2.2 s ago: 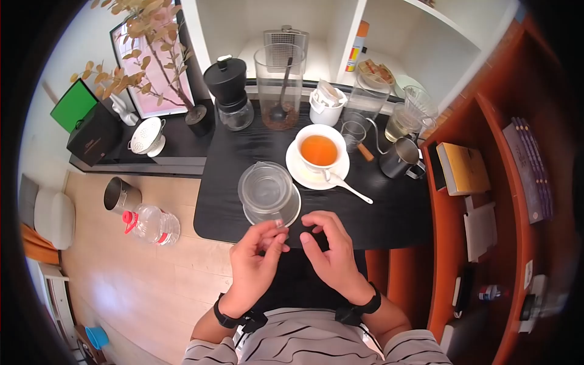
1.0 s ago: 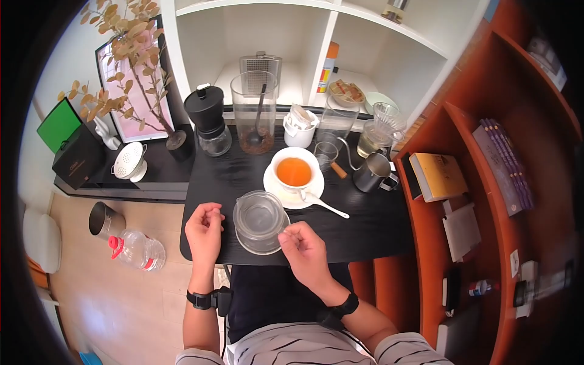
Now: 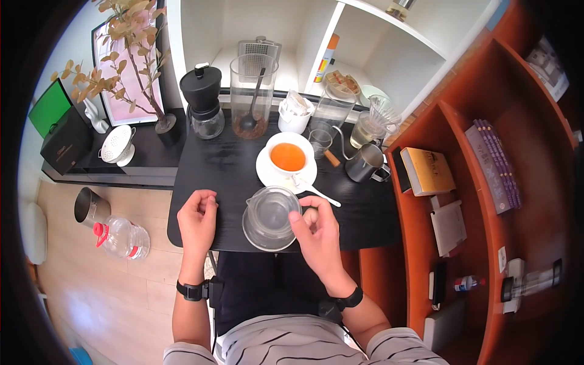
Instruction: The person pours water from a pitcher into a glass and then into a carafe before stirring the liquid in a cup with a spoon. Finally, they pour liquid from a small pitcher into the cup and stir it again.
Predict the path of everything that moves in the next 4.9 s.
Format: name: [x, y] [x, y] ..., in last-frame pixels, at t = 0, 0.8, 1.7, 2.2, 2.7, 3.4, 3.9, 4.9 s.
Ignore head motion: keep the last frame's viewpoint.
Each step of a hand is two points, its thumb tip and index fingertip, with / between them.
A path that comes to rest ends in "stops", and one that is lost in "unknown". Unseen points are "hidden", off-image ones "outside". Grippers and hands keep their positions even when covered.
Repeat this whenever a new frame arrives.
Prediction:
glass pitcher with handle: [272, 219] [315, 209] [392, 86] [390, 85] [387, 84] [389, 83] [394, 78] [402, 72]
clear round pitcher lid: [274, 210] [334, 185] [388, 62] [376, 65] [369, 65] [369, 67] [372, 62] [380, 56]
right hand: [288, 216]/[300, 204] [352, 180]/[354, 179] [399, 54]/[407, 64] [382, 53]/[396, 60] [371, 51]/[390, 55] [370, 56]/[387, 56] [375, 53]/[392, 52] [384, 48]/[397, 42]

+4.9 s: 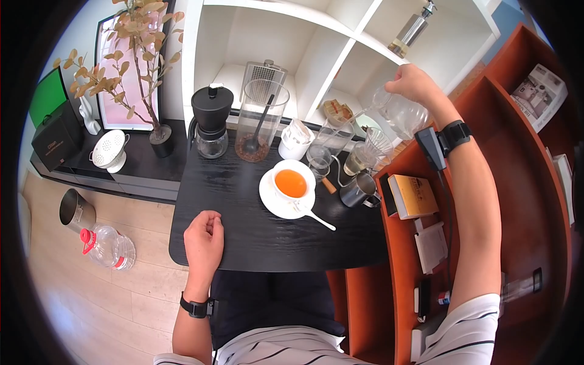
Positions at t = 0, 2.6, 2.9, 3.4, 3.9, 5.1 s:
glass pitcher with handle: [400, 109] [375, 117] [372, 118] [366, 118] [372, 120] [283, 242]
clear round pitcher lid: [381, 93] [359, 98] [356, 99] [351, 102] [359, 103] [289, 232]
right hand: [387, 87]/[398, 81] [363, 96]/[371, 85] [362, 102]/[369, 90] [357, 103]/[365, 92] [367, 99]/[380, 93] [306, 230]/[315, 233]

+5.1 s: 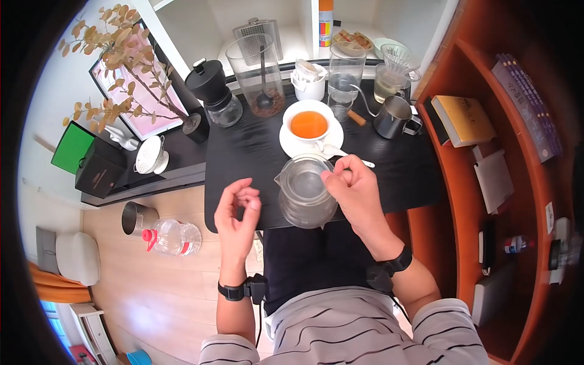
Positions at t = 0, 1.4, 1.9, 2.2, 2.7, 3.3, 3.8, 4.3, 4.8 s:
glass pitcher with handle: [307, 192] [294, 185] [272, 172] stops
clear round pitcher lid: [306, 179] [290, 178] [264, 163] [261, 161] stops
left hand: [258, 199]/[249, 180] [296, 202]/[276, 144] [271, 185]/[250, 131] [261, 174]/[236, 123] [278, 273]/[266, 268] [278, 333]/outside [293, 347]/outside [268, 192]/[266, 179] [269, 186]/[266, 176]
right hand: [322, 173]/[335, 176] [347, 181]/[351, 182] stops

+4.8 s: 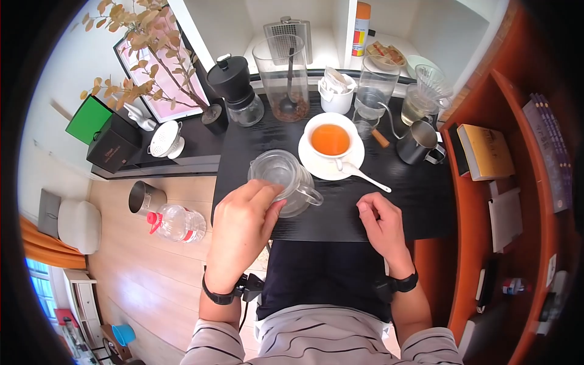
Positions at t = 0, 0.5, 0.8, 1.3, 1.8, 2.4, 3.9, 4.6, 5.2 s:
glass pitcher with handle: [283, 183] [283, 183] [283, 183] [283, 183] [283, 185] [279, 182] [280, 165] stops
clear round pitcher lid: [274, 172] [249, 145] [232, 142] [255, 148] stops
left hand: [280, 202]/[279, 191] [232, 160]/[235, 156] [217, 142]/[224, 142] [236, 150]/[240, 152] [279, 211]/[246, 169] [290, 199]/[256, 164] [277, 186]/[266, 135] [280, 186]/[263, 132] [234, 145]/[228, 124]
right hand: [359, 205]/[362, 206] [359, 205]/[363, 205] [358, 205]/[363, 207] [359, 204]/[363, 206] [367, 199]/[371, 200] [372, 159]/[376, 163] [384, 173]/[387, 175] [382, 189]/[388, 183] [403, 180]/[411, 179]

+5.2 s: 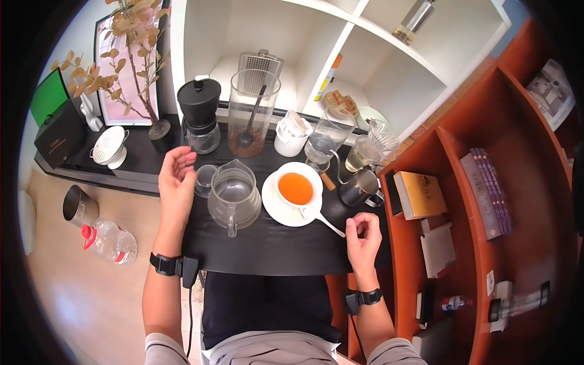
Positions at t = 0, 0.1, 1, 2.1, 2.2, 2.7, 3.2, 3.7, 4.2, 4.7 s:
clear ribbed coffee dripper: [381, 139] [381, 139] [381, 140] [357, 131] [314, 133] [237, 161] [235, 166] [233, 166] [403, 130] [378, 138]
right hand: [347, 220]/[355, 219] [354, 214]/[363, 211] [400, 152]/[404, 153] [382, 152]/[372, 155] [345, 159]/[333, 166] [267, 180]/[261, 191] [263, 187]/[258, 197] [266, 185]/[261, 194] [415, 147]/[405, 151] [389, 151]/[383, 156]

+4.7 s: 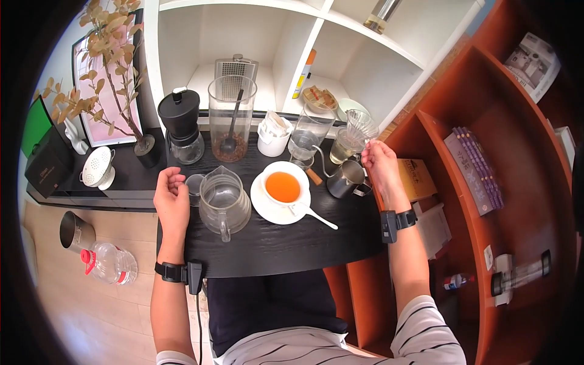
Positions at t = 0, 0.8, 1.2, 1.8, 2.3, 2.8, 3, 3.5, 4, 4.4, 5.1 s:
tall clear drinking glass: [310, 133] [310, 133] [309, 129] [315, 117] [337, 113] [345, 225] [331, 233] [328, 229] stops
left hand: [181, 184]/[179, 169] [181, 184]/[179, 169] [181, 183]/[178, 169] [181, 184]/[178, 169] [179, 183]/[177, 169] [178, 182]/[175, 166] [173, 186]/[170, 171] [237, 239]/[221, 239] [215, 233]/[211, 230] [204, 229]/[199, 225] [205, 231]/[203, 224]
right hand: [371, 140]/[366, 145] [315, 117]/[338, 94] [298, 120]/[322, 104] [304, 108]/[329, 92] [332, 106]/[358, 73] [343, 239]/[352, 186] [330, 249]/[338, 201] [314, 254]/[355, 198] [306, 258]/[335, 209] stops

